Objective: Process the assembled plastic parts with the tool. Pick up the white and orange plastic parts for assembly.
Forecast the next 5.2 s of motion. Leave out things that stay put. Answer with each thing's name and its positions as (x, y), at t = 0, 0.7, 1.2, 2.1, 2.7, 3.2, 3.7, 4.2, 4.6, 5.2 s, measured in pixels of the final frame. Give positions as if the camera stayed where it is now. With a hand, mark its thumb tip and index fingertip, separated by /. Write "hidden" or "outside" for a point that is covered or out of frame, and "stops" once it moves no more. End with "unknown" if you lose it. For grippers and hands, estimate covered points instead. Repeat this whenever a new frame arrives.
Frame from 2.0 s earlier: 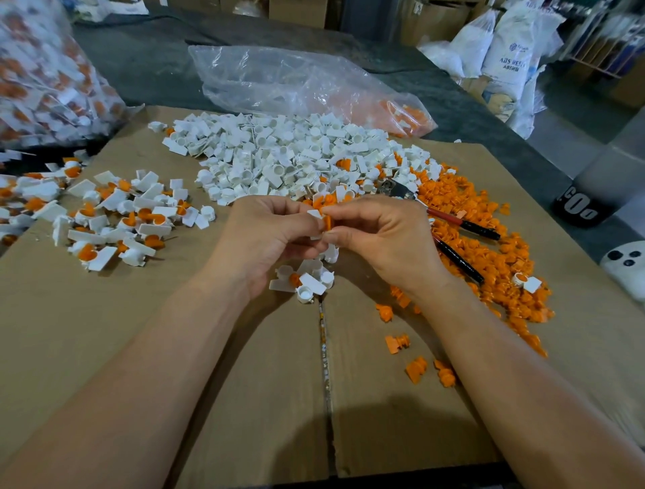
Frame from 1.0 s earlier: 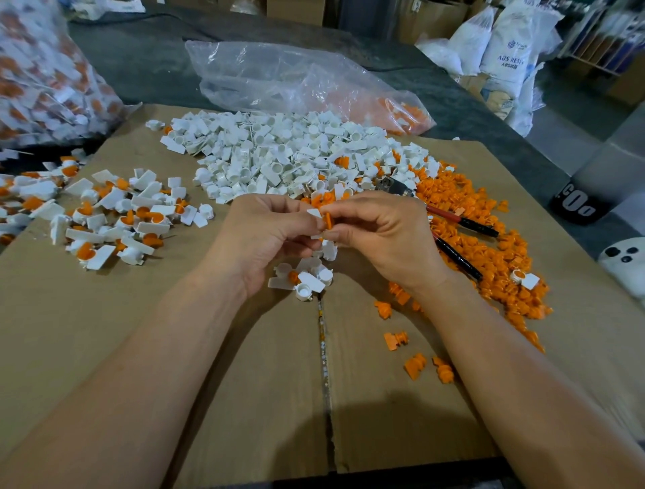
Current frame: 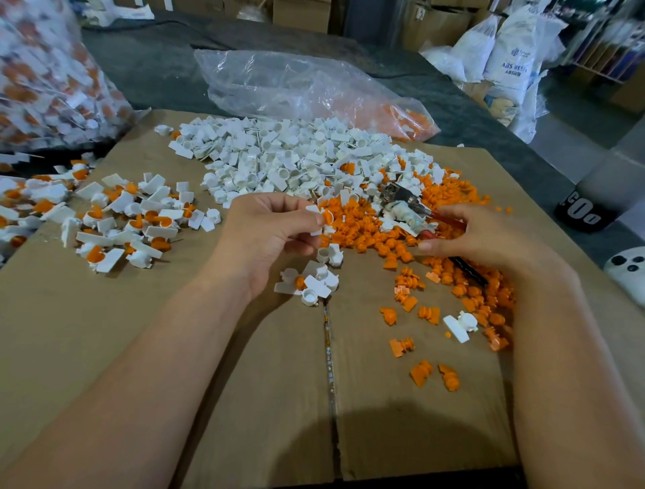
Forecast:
pliers with red and black handles: (423, 217) (424, 211) (392, 189) (360, 214) (353, 217) (371, 204) (418, 201) (420, 213) (420, 215) (447, 221)
white plastic part: (313, 214) (308, 209) (293, 189) (288, 183) (282, 186) (284, 184) (173, 173) hidden hidden hidden
orange plastic part: (328, 217) (321, 210) (306, 187) (301, 181) (294, 184) (297, 180) (157, 170) hidden hidden hidden
left hand: (324, 224)/(318, 221) (319, 215)/(308, 213) (305, 194)/(298, 191) (303, 187)/(296, 187) (293, 193)/(288, 189) (296, 185)/(289, 185) (168, 172)/(192, 177) (221, 179)/(219, 171) (257, 216)/(253, 196) (274, 186)/(282, 182)
right hand: (413, 243)/(431, 204) (426, 226)/(438, 205) (392, 212)/(390, 185) (366, 235)/(360, 226) (360, 239)/(358, 232) (371, 224)/(373, 183) (400, 222)/(430, 187) (400, 231)/(434, 203) (400, 231)/(429, 209) (403, 193)/(406, 183)

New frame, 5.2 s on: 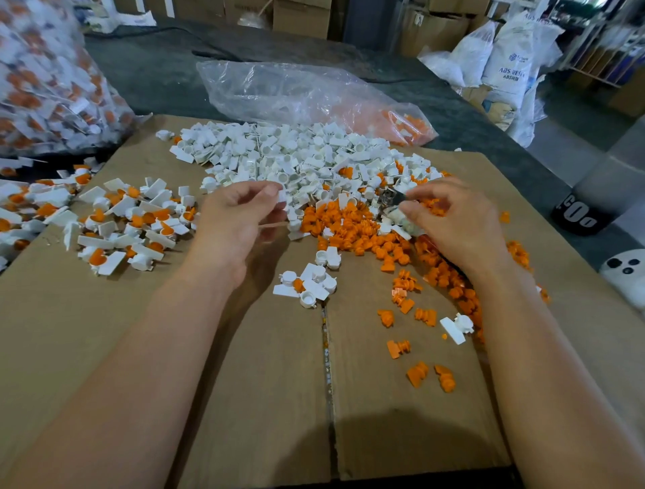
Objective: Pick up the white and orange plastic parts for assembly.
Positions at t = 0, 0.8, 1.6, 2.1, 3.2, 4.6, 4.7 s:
white plastic part: (280, 197) (303, 206) (319, 226) (324, 222) (334, 233) (321, 227) (320, 228)
orange plastic part: hidden hidden (340, 226) (334, 223) (342, 233) (332, 233) (330, 234)
left hand: (274, 190)/(281, 186) (308, 219)/(302, 206) (327, 235)/(328, 217) (333, 243)/(336, 213) (342, 254)/(340, 228) (329, 243)/(330, 236) (328, 247)/(329, 237)
right hand: (400, 197)/(403, 187) (366, 235)/(373, 225) (343, 229)/(336, 212) (334, 224)/(338, 223) (338, 232)/(342, 233) (330, 237)/(324, 216) (328, 240)/(322, 219)

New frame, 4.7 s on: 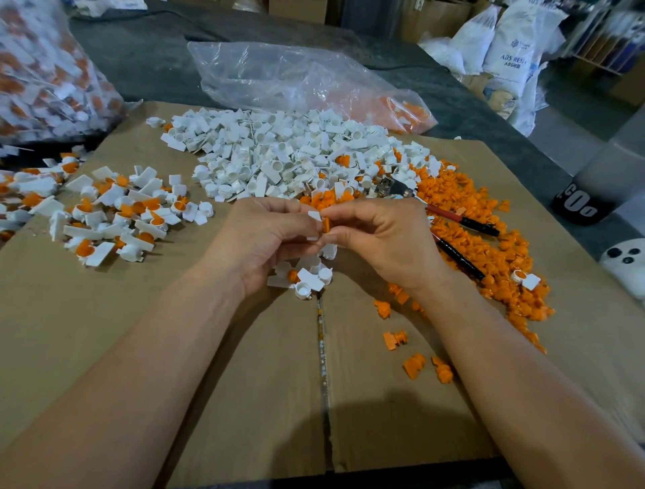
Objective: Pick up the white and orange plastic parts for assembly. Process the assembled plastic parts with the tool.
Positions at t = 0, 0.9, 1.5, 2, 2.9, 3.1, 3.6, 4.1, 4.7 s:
pliers with red and black handles: (429, 210) (429, 210) (429, 210) (429, 210) (429, 210) (429, 210) (416, 211) (414, 165) (353, 191)
white plastic part: (314, 218) (313, 215) (313, 214) (312, 214) (314, 215) (309, 210) (307, 209) (291, 187) (281, 169)
orange plastic part: (326, 224) (326, 221) (325, 221) (325, 220) (327, 220) (322, 215) (320, 213) (306, 188) (297, 168)
left hand: (323, 237)/(324, 227) (321, 235)/(319, 224) (324, 230)/(318, 220) (323, 230)/(315, 222) (323, 230)/(318, 222) (321, 225)/(311, 217) (318, 220)/(309, 213) (307, 193)/(295, 185) (298, 175)/(290, 171)
right hand: (323, 230)/(317, 208) (323, 230)/(325, 183) (325, 233)/(326, 186) (322, 233)/(322, 183) (319, 232)/(319, 191) (374, 194)/(385, 166) (405, 238)/(431, 207) (430, 200)/(427, 152) (374, 223)/(357, 178)

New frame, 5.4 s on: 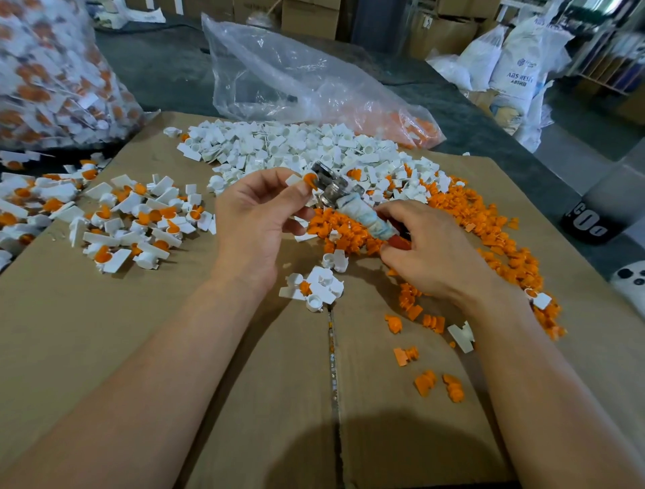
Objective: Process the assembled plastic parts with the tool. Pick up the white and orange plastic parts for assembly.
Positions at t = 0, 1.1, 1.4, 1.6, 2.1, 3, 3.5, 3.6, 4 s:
pliers with red and black handles: (369, 217) (368, 218) (368, 218) (368, 218) (359, 219) (354, 216) (427, 206) (428, 210) (430, 221)
white plastic part: (294, 181) (296, 183) (297, 182) (297, 184) (290, 186) (291, 187) (189, 148) (155, 151) hidden
orange plastic part: (309, 180) (311, 183) (312, 182) (312, 184) (304, 185) (304, 188) (174, 149) (141, 156) hidden
left hand: (309, 187)/(302, 182) (311, 188)/(304, 182) (314, 187)/(305, 182) (314, 189)/(306, 185) (303, 193)/(299, 187) (304, 193)/(300, 189) (188, 150)/(203, 161) (156, 155)/(177, 172) (216, 170)/(224, 176)
right hand: (375, 244)/(365, 209) (374, 244)/(359, 210) (375, 245)/(358, 209) (374, 243)/(358, 211) (369, 243)/(356, 233) (365, 243)/(362, 229) (405, 229)/(440, 198) (411, 230)/(444, 202) (408, 237)/(442, 211)

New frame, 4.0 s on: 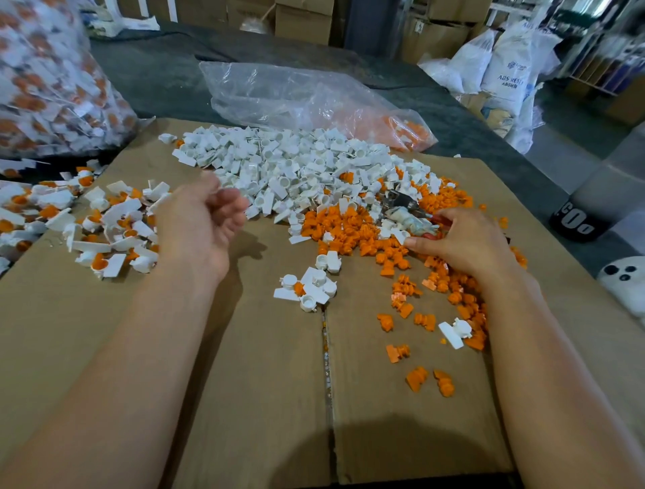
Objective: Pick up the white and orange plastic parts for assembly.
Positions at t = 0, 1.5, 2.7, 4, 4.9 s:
white plastic part: hidden (296, 241) (324, 229) (331, 226) (319, 229)
orange plastic part: hidden hidden (343, 226) (343, 223) (329, 231)
left hand: (210, 175)/(218, 181) (308, 243)/(304, 231) (330, 235)/(334, 216) (335, 233)/(342, 214) (331, 241)/(327, 235)
right hand: (400, 237)/(433, 212) (342, 246)/(339, 231) (344, 227)/(342, 218) (342, 231)/(342, 194) (327, 243)/(331, 206)

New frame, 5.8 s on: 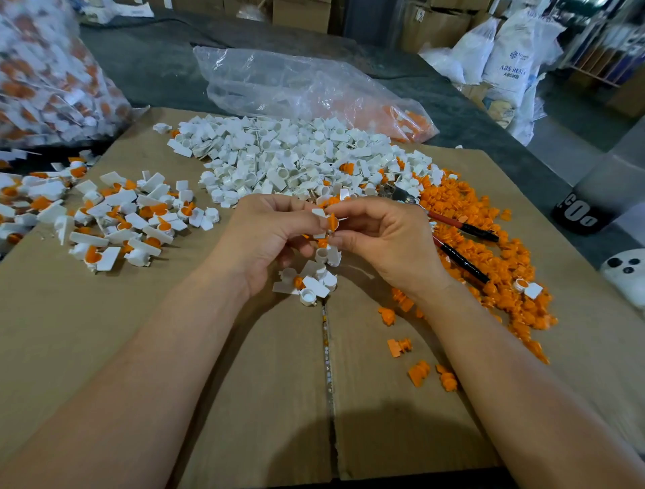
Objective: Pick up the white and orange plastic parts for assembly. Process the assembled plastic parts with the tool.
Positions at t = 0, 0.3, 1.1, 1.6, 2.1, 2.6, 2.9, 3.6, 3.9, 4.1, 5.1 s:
pliers with red and black handles: (431, 219) (431, 219) (431, 219) (431, 219) (425, 219) (421, 219) (419, 215) (373, 193) (362, 201) (357, 204) (346, 210)
white plastic part: (319, 215) (319, 214) (323, 226) (322, 223) (318, 219) (318, 219) (316, 218) (295, 180) (286, 172) (286, 171) (281, 177)
orange plastic part: (333, 222) (332, 220) (333, 231) (336, 229) (331, 223) (331, 222) (329, 220) (309, 180) (302, 172) (300, 170) (296, 176)
left hand: (330, 227)/(320, 223) (329, 225)/(320, 221) (327, 240)/(326, 235) (330, 238)/(329, 234) (325, 233)/(322, 227) (325, 231)/(322, 225) (325, 228)/(321, 223) (308, 187)/(301, 182) (302, 178)/(295, 176) (303, 174)/(295, 173) (295, 184)/(290, 181)
right hand: (329, 239)/(326, 198) (330, 240)/(326, 198) (329, 237)/(325, 205) (330, 237)/(322, 214) (375, 200)/(379, 170) (412, 248)/(445, 207) (420, 244)/(439, 218) (369, 217)/(376, 182) (360, 226)/(365, 189) (355, 232)/(359, 195) (339, 242)/(350, 240)

